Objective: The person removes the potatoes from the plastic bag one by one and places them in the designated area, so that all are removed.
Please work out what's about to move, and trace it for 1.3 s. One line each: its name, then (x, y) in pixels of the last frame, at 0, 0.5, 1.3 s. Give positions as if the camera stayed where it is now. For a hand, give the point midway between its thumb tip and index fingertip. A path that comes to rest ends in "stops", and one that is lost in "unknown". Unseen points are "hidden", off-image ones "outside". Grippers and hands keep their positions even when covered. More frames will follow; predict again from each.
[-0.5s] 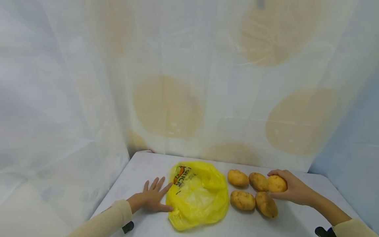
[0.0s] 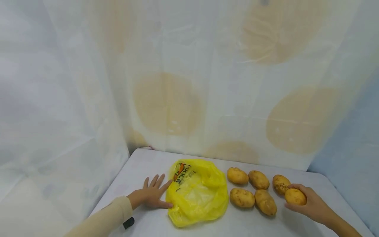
small yellow potato: (295, 197) (293, 208) (290, 208)
right hand: (287, 194) (286, 204) (284, 204)

